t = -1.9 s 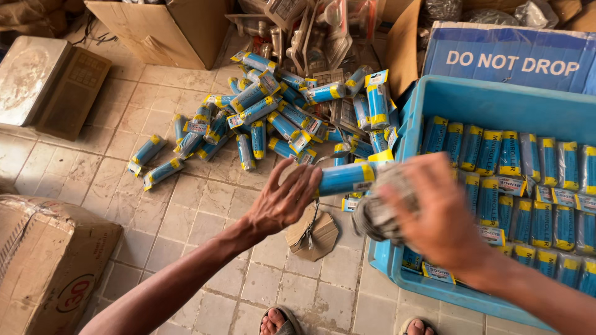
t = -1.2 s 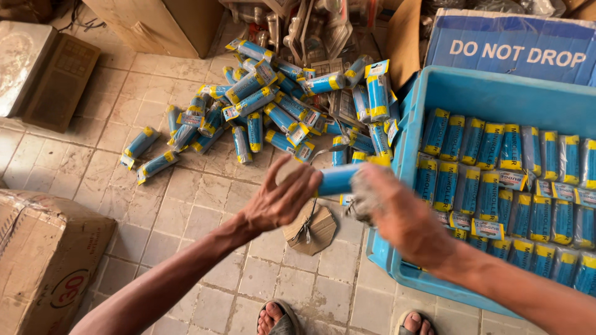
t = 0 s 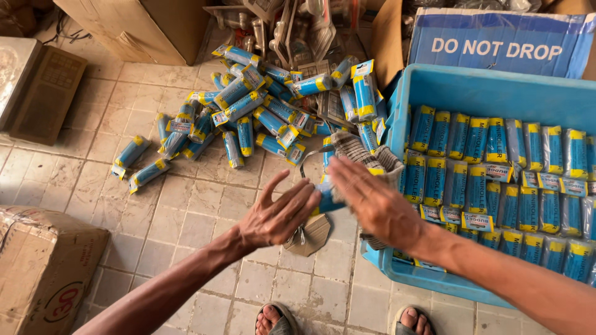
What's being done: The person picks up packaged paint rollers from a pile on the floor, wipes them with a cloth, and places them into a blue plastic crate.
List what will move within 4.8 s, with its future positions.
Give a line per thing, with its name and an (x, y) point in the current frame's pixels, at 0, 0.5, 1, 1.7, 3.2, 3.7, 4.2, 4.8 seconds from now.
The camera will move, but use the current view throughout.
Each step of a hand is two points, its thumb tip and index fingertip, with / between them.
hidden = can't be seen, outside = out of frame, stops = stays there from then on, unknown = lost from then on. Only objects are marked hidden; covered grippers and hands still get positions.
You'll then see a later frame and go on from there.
checkered cloth: (368, 167) (373, 181) (399, 224) (373, 240) stops
blue and yellow packaged paint roller: (333, 191) (321, 194) (289, 160) (353, 194) (485, 194) (476, 192) (491, 186) (491, 186)
left hand: (309, 205)/(323, 194) (311, 209)/(320, 193) (262, 174)/(256, 163) (321, 200)/(331, 186) (459, 217)/(480, 180) (449, 217)/(468, 188) (481, 222)/(499, 203) (279, 171)/(280, 155)
right hand: (350, 193)/(327, 171) (346, 200)/(325, 181) (421, 217)/(394, 190) (412, 234)/(397, 206) (484, 221)/(496, 182) (471, 213)/(482, 187) (493, 212)/(499, 182) (319, 173)/(307, 162)

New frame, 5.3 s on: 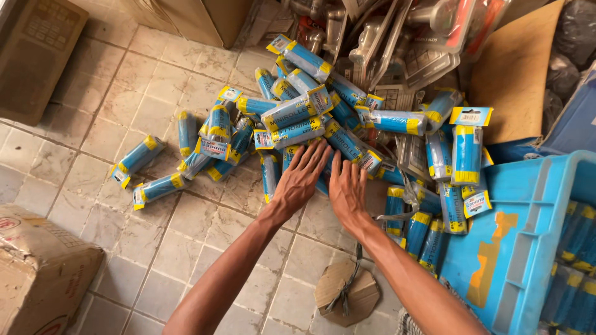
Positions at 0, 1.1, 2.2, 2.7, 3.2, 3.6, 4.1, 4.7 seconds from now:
checkered cloth: (414, 321) (428, 334) (500, 332) (474, 301) (464, 300) (466, 279) (447, 301) (458, 289)
blue and yellow packaged paint roller: (321, 158) outside outside outside outside outside outside outside
left hand: (308, 169)/(330, 147) outside/(452, 333) outside outside/(441, 327) outside/(438, 331) (411, 321)/(437, 317) (425, 333)/(449, 322) (432, 328)/(461, 329)
right hand: (335, 168)/(339, 151) outside outside outside outside outside/(535, 325) outside outside

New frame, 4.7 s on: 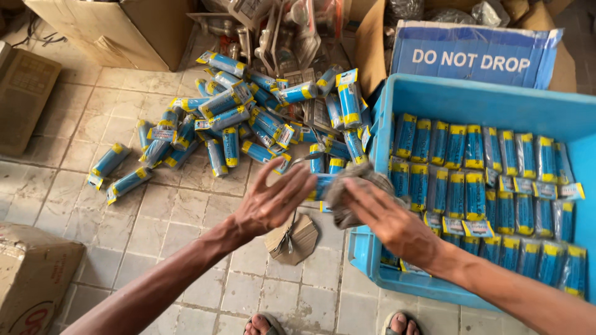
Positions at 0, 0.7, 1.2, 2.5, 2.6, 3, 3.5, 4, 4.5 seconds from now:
checkered cloth: (356, 191) (376, 195) (390, 218) (359, 188) (379, 192) (380, 198) (376, 238) (384, 253) (384, 253)
blue and yellow packaged paint roller: (323, 187) (316, 169) (336, 186) (325, 185) (322, 182) (325, 194) (320, 186) (438, 209) (509, 209)
left hand: (302, 186)/(317, 179) (286, 169)/(292, 155) (306, 195)/(315, 174) (299, 194)/(311, 181) (292, 192)/(301, 178) (292, 204)/(300, 190) (291, 201)/(289, 181) (428, 205)/(424, 179) (505, 194)/(500, 184)
right hand: (369, 210)/(344, 197) (394, 200)/(377, 172) (382, 189)/(370, 183) (365, 210)/(340, 199) (393, 196)/(375, 183) (395, 205)/(375, 197) (361, 298)/(338, 258) (432, 239)/(448, 201) (502, 227)/(520, 201)

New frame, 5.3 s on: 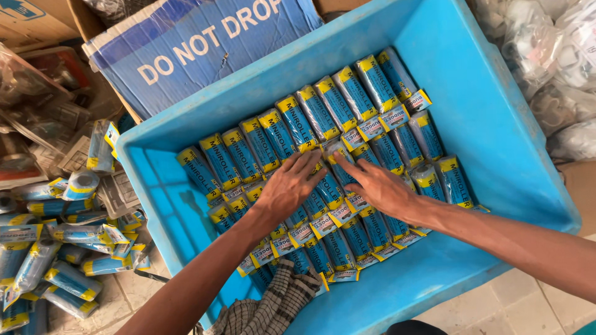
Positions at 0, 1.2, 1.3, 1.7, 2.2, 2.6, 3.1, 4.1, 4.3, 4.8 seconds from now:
checkered cloth: (270, 302) (270, 302) (270, 302) (270, 302) (270, 302) (270, 302) (270, 302) outside (184, 262) (180, 297)
blue and yellow packaged paint roller: (86, 235) (86, 235) (86, 235) (86, 235) (102, 222) (99, 237) outside outside outside outside
left hand: (307, 180)/(325, 169) outside outside (134, 297)/(135, 298) (100, 225)/(89, 208) (99, 239)/(79, 225) outside outside outside outside
right hand: (349, 184)/(336, 154) (322, 234)/(323, 227) (272, 268)/(273, 264) (162, 283)/(151, 277) (136, 222)/(114, 207) (122, 233)/(123, 213) (123, 315)/(105, 271) outside (171, 273)/(178, 264) (190, 309)/(157, 308)

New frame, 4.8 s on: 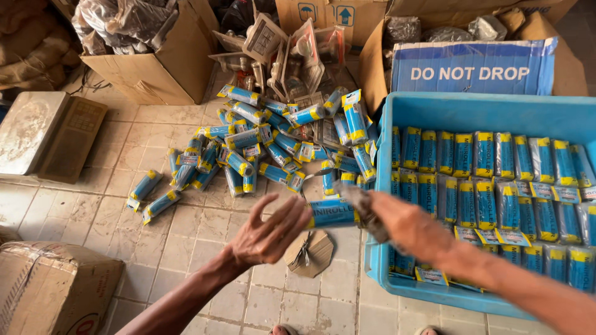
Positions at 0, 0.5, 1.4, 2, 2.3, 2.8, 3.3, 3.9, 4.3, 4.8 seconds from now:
checkered cloth: (368, 209) (386, 191) (345, 206) (397, 230) (395, 241) (443, 235) (370, 240) (374, 206) (360, 209) (367, 203)
blue and yellow packaged paint roller: (332, 212) (329, 207) (323, 206) (348, 200) (350, 205) (336, 198) (333, 216) stops
left hand: (301, 219)/(312, 214) (292, 211)/(300, 202) (305, 211)/(314, 201) (322, 218)/(316, 175) (316, 217)/(326, 193) (299, 207)/(312, 190) (316, 228)/(324, 213) (302, 218)/(315, 209) (310, 223)/(319, 211) (296, 225)/(309, 205)
right hand: (378, 219)/(361, 203) (413, 204)/(397, 192) (390, 221)/(357, 209) (390, 197)/(380, 192) (376, 202)/(370, 203) (419, 192)/(408, 196) (368, 223)/(344, 212) (384, 216)/(371, 202) (388, 223)/(356, 205) (393, 227)/(373, 207)

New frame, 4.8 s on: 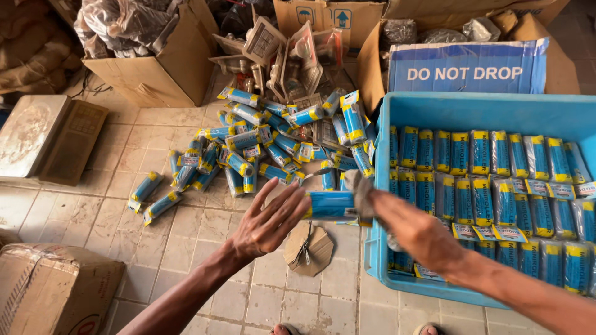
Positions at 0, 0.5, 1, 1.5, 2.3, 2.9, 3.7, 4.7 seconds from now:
checkered cloth: (365, 197) (382, 214) (352, 164) (385, 182) stops
blue and yellow packaged paint roller: (332, 205) (322, 222) (317, 222) (365, 225) (520, 223) (511, 208) (521, 198) hidden
left hand: (296, 219)/(309, 199) (285, 235)/(296, 218) (271, 229)/(291, 218) (342, 227)/(348, 207) (538, 193)/(528, 189) (490, 227)/(501, 194) (509, 234)/(520, 194) (271, 183)/(275, 170)
right hand: (392, 221)/(371, 201) (413, 239)/(391, 218) (363, 175)/(355, 172) (375, 261)/(364, 212) (516, 235)/(534, 210) (510, 221)/(515, 190) (516, 227)/(528, 193) (287, 191)/(280, 176)

